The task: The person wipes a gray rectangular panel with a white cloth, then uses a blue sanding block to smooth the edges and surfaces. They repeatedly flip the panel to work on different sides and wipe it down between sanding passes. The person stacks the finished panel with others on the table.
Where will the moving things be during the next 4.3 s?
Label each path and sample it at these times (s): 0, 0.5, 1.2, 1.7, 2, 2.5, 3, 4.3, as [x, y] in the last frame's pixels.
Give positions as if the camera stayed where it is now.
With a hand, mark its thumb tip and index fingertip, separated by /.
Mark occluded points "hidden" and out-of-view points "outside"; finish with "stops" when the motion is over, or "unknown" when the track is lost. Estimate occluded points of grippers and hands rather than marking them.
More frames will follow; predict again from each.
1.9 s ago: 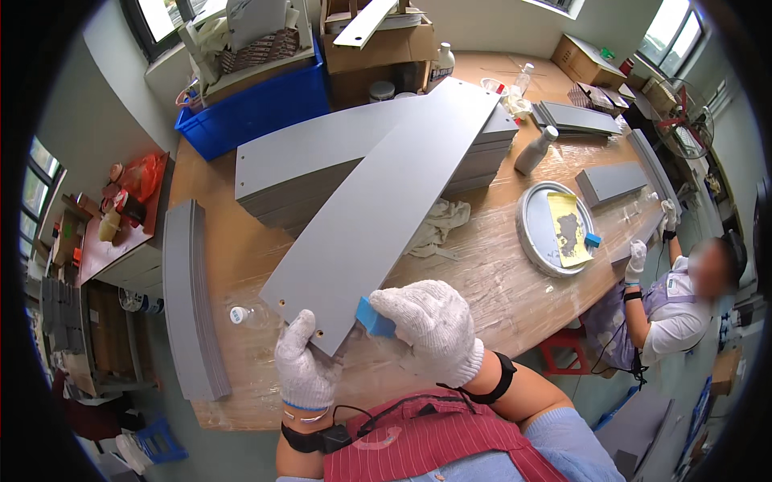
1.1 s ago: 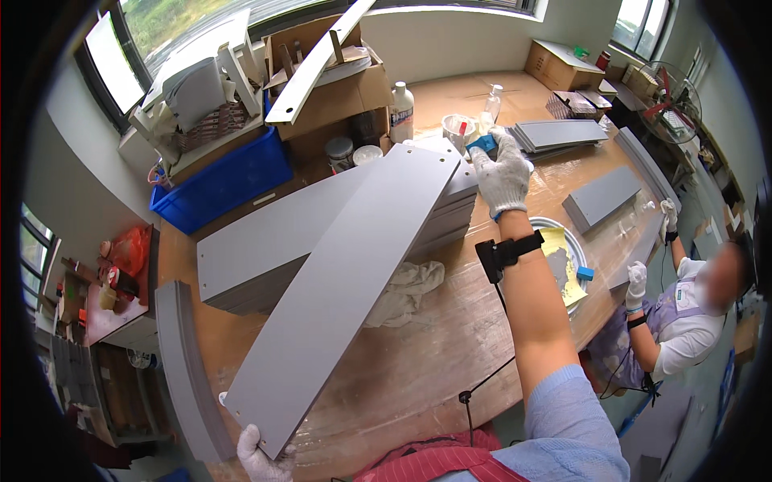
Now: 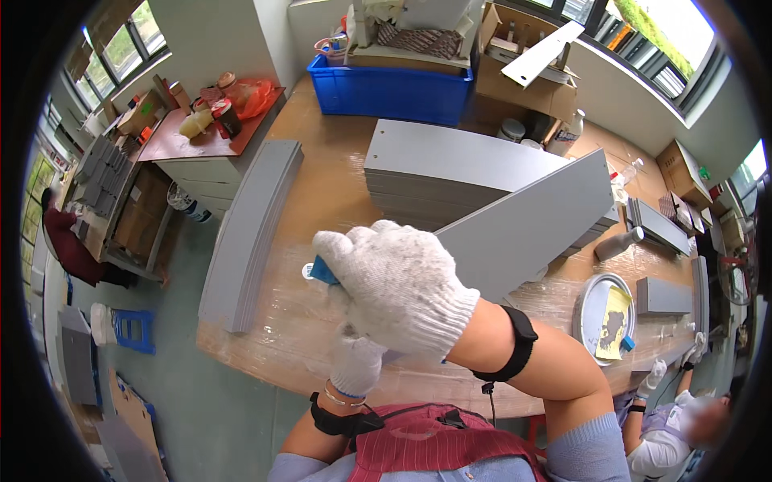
gray rectangular panel: [501, 247] [482, 241] [467, 228] [473, 215] [472, 216] [485, 229] [472, 228] [471, 243]
blue sanding block: [323, 270] [526, 173] [649, 200] [611, 341] [607, 343] [599, 347] stops
white cloth: [511, 273] [511, 273] [511, 273] [511, 273] [511, 273] [514, 271] [571, 235] [521, 185]
left hand: [388, 328]/[376, 296] [371, 316]/[364, 290] [329, 301]/[329, 291] [333, 287]/[336, 284] [336, 289]/[339, 293] [353, 297]/[354, 291] [350, 291]/[361, 286] [337, 278]/[371, 273]
right hand: [342, 287]/[342, 253] [524, 187]/[526, 159] [648, 204]/[647, 197] [606, 346]/[614, 336] [590, 328]/[598, 324] [490, 267]/[499, 252] [549, 276]/[561, 234] [491, 197]/[510, 171]

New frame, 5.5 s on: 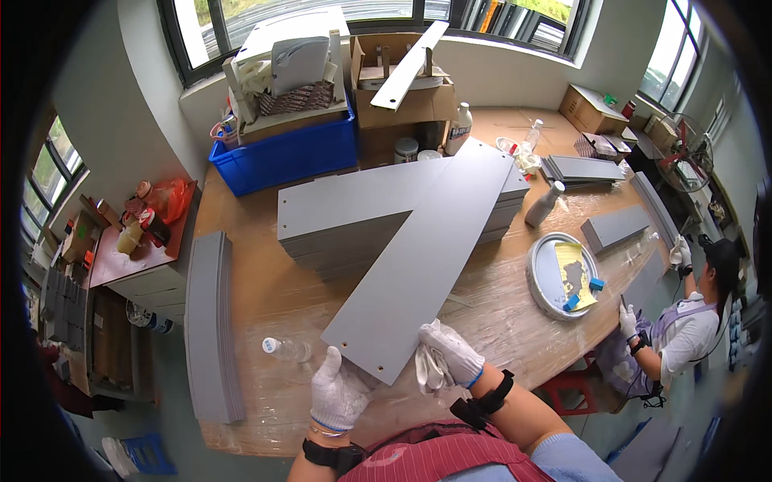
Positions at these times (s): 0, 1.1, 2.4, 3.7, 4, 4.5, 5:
gray rectangular panel: [428, 259] [407, 263] [358, 214] [374, 238] [394, 248] [413, 247] [412, 264]
white cloth: [432, 365] [415, 208] [479, 284] [473, 340] [499, 255] [370, 286] [463, 357]
left hand: [328, 345]/[356, 330] [315, 357]/[332, 345] [263, 348]/[275, 352] [274, 349]/[287, 345] [287, 349]/[305, 332] [283, 351]/[335, 322] [353, 357]/[358, 333]
right hand: [420, 332]/[408, 326] [410, 227]/[409, 206] [491, 262]/[484, 262] [467, 338]/[462, 321] [496, 239]/[486, 224] [358, 295]/[358, 277] [451, 350]/[447, 324]

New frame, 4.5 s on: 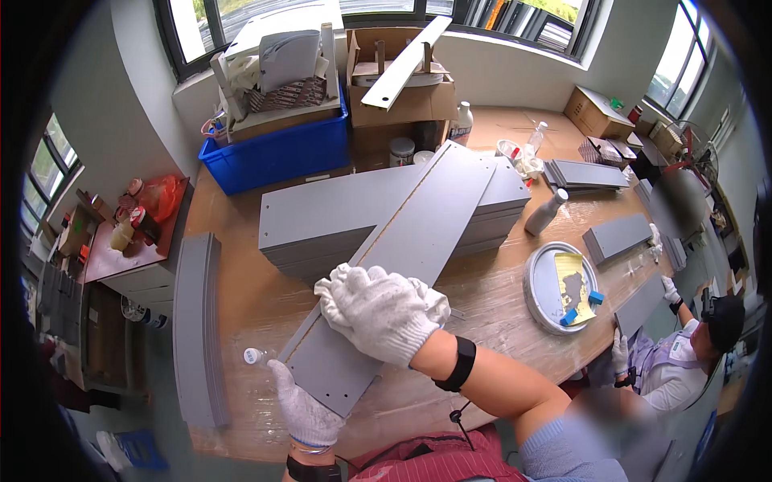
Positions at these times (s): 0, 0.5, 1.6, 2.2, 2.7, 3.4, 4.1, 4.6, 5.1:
gray rectangular panel: [404, 259] [386, 295] [145, 362] [172, 349] [176, 347] [184, 341] [184, 334] [180, 334] [185, 329]
white cloth: [356, 299] [455, 370] [460, 362] stops
left hand: [263, 363]/[318, 335] [335, 374]/[342, 347] [170, 435]/[172, 431] [199, 414]/[201, 403] [199, 413]/[209, 416] [205, 415]/[213, 420] [206, 397]/[174, 380] [223, 399]/[187, 370] [222, 397]/[186, 370]
right hand: [342, 310]/[343, 289] [440, 369]/[438, 340] [328, 389]/[325, 371] [330, 393]/[331, 378] [328, 388]/[329, 374] [336, 389]/[337, 375] [328, 394]/[329, 380] [336, 397]/[337, 384] [291, 406]/[288, 395]

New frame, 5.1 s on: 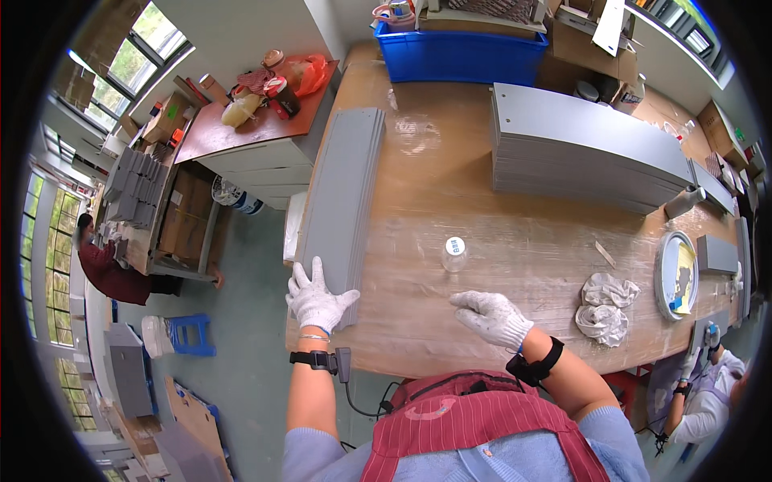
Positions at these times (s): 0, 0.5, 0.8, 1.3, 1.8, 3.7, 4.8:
gray rectangular panel: [338, 211] [330, 199] [329, 191] [331, 188] [332, 190] [346, 201] [346, 201]
gray rectangular panel: [597, 127] [597, 127] [597, 127] [597, 127] [597, 127] [597, 127] [583, 134]
small metal scraper blade: [606, 254] [606, 254] hidden hidden hidden [598, 245] [661, 188]
left hand: [353, 296]/[313, 260] [310, 238]/[303, 223] [324, 212]/[324, 200] [327, 199]/[330, 192] [324, 208]/[328, 203] [489, 234]/[483, 196] [484, 130]/[459, 123]
right hand: [460, 315]/[454, 302] [353, 249]/[374, 228] [355, 201]/[384, 189] [356, 186]/[383, 179] [347, 219]/[380, 216] [596, 250]/[594, 246] [661, 201]/[659, 193]

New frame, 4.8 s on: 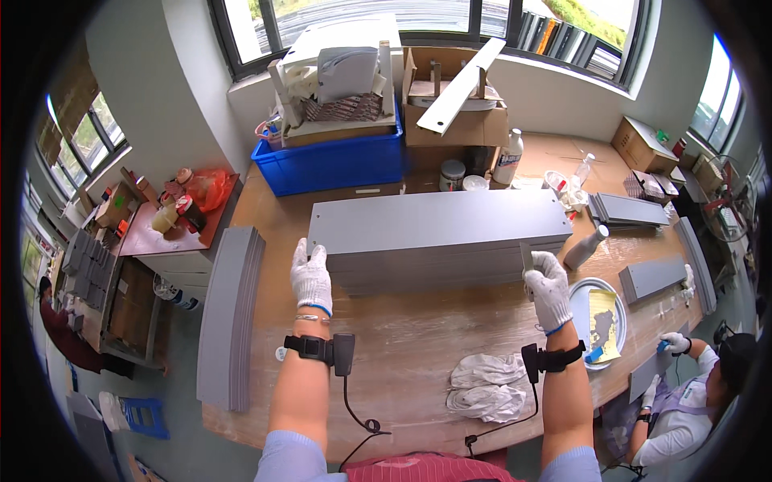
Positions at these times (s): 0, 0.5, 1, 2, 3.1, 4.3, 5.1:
small metal scraper blade: [527, 257] [513, 190] [494, 197] [348, 238] [330, 222] [410, 223] [606, 242]
left hand: [319, 245]/[306, 239] [336, 263]/[324, 252] [341, 262]/[325, 245] [348, 263]/[328, 244] [352, 267]/[327, 250] [344, 271]/[313, 241] [267, 312]/[252, 297]
right hand: [529, 271]/[526, 262] [511, 204]/[511, 201] [494, 203]/[494, 199] [362, 242]/[359, 236] [342, 227]/[335, 220] [421, 230]/[418, 223] [602, 243]/[604, 244]

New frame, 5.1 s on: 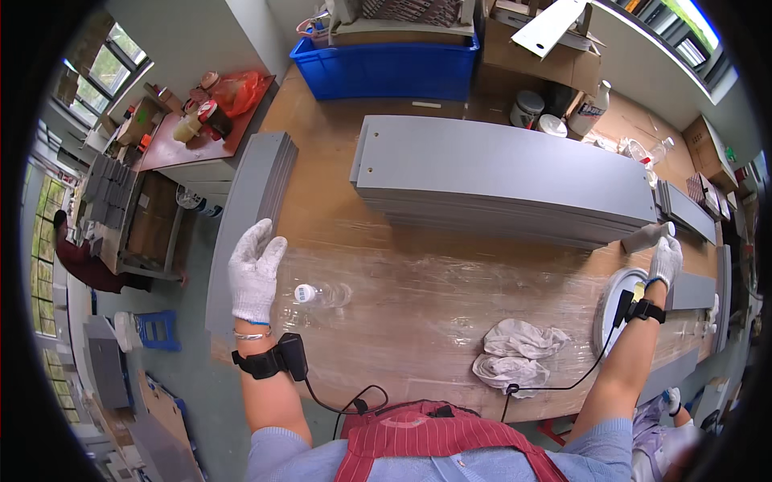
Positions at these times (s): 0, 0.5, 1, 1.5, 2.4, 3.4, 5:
gray rectangular panel: [513, 163] [513, 163] [513, 163] [513, 163] [535, 179] [503, 204] [524, 197]
small metal scraper blade: [665, 235] [625, 246] [608, 184] [659, 230] [613, 209] [661, 200] [442, 154]
small clear bottle with white cap: [322, 295] [326, 293] [300, 272] [284, 268] stops
left hand: [285, 244]/[268, 223] [319, 293]/[308, 287] [283, 271]/[274, 257] [386, 204]/[371, 154] [396, 227]/[394, 196] [337, 191]/[365, 190] [320, 216]/[388, 196]
right hand: [662, 235]/[662, 236] [629, 253]/[630, 250] [614, 197]/[613, 193] [658, 238]/[654, 239] [617, 222]/[610, 219] [660, 203]/[662, 205] [436, 172]/[437, 160]

